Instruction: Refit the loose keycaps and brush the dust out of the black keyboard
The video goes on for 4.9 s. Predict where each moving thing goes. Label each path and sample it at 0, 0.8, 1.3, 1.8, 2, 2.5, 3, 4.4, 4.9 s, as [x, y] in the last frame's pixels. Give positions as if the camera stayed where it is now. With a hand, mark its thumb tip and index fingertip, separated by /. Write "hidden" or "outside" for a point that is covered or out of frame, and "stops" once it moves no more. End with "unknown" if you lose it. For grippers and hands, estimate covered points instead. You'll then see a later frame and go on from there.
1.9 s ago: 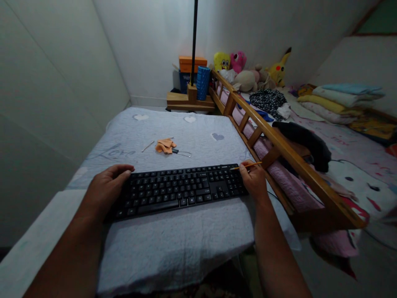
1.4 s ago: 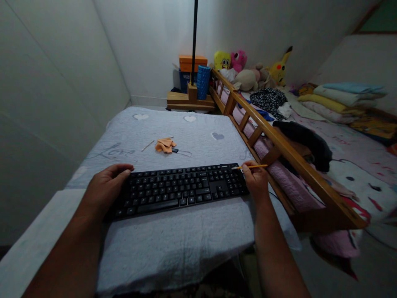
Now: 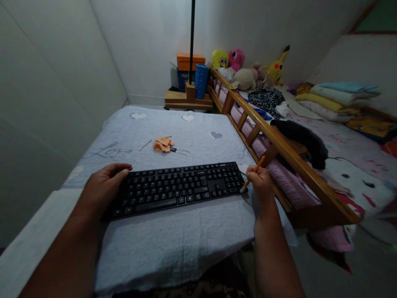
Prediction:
small orange-handled brush: [252, 175] [250, 175] [250, 167] [254, 172] [249, 167] [251, 173] [249, 167] [259, 167] [256, 173]
right hand: [248, 173]/[251, 180] [247, 174]/[249, 181] [244, 165]/[242, 169] [249, 170]/[249, 176] [244, 166]/[242, 170] [247, 174]/[249, 181] [244, 166]/[243, 170] [252, 166]/[250, 170] [251, 173]/[251, 179]

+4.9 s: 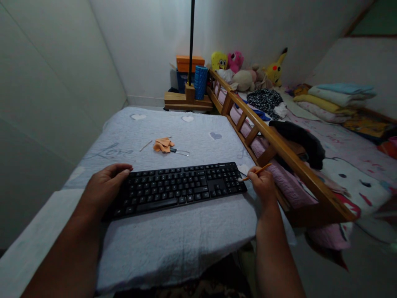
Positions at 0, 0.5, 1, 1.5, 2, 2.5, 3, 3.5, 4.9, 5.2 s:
small orange-handled brush: [255, 173] [259, 181] [236, 162] [247, 161] [244, 166] [243, 163] [240, 163] [248, 162] [240, 163] [252, 161]
right hand: [250, 173]/[250, 179] [254, 179]/[255, 186] [230, 161]/[229, 166] [242, 159]/[240, 163] [239, 166]/[237, 170] [239, 162]/[236, 165] [235, 162]/[235, 163] [244, 161]/[241, 163] [236, 162]/[233, 165] [246, 160]/[244, 162]

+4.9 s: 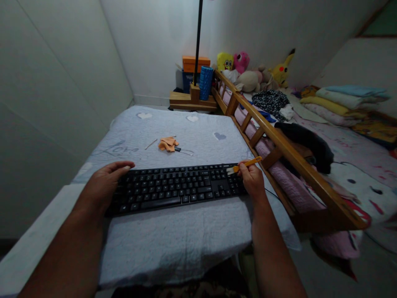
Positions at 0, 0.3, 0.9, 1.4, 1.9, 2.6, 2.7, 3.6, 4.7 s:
small orange-handled brush: [244, 165] [257, 163] [245, 167] [243, 167] [262, 167] [252, 170] [256, 169] [262, 171] [241, 174]
right hand: [241, 163]/[238, 166] [251, 161]/[249, 163] [241, 166]/[240, 169] [239, 167]/[238, 170] [257, 165]/[254, 167] [247, 169]/[246, 172] [249, 169]/[248, 172] [255, 170]/[254, 173] [236, 174]/[232, 175]

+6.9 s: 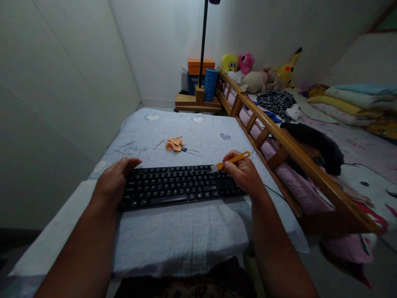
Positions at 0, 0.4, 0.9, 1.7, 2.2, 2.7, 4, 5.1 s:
small orange-handled brush: [230, 161] [209, 160] [231, 158] [233, 157] [215, 162] [213, 162] [222, 158] [228, 157]
right hand: [226, 163]/[223, 165] [205, 161]/[203, 163] [229, 158]/[226, 161] [229, 158]/[227, 160] [211, 162]/[210, 164] [210, 162]/[208, 164] [218, 156]/[216, 159] [222, 156]/[221, 158]

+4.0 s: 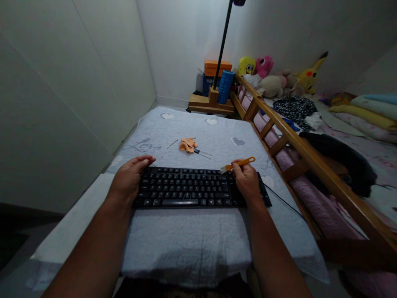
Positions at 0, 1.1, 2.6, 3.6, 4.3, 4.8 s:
small orange-handled brush: [238, 165] [244, 164] [257, 162] [223, 172] [220, 172] [225, 170]
right hand: [233, 163]/[231, 165] [238, 163]/[236, 164] [250, 160]/[248, 162] [217, 172]/[215, 173] [213, 173]/[211, 174] [219, 169]/[216, 171]

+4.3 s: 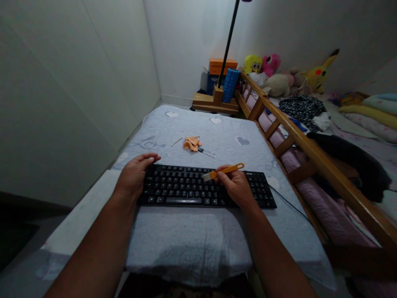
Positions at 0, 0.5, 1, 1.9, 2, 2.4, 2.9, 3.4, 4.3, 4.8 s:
small orange-handled brush: [224, 171] [229, 169] [233, 168] [222, 173] [223, 173] [231, 170] [230, 170] [228, 179] [227, 176] [231, 174]
right hand: [218, 172]/[215, 173] [223, 169]/[220, 171] [226, 168]/[224, 171] [218, 177]/[214, 178] [219, 176]/[216, 177] [223, 171]/[224, 172] [222, 169]/[222, 171] [221, 176]/[222, 183] [221, 176]/[220, 179] [224, 173]/[224, 178]

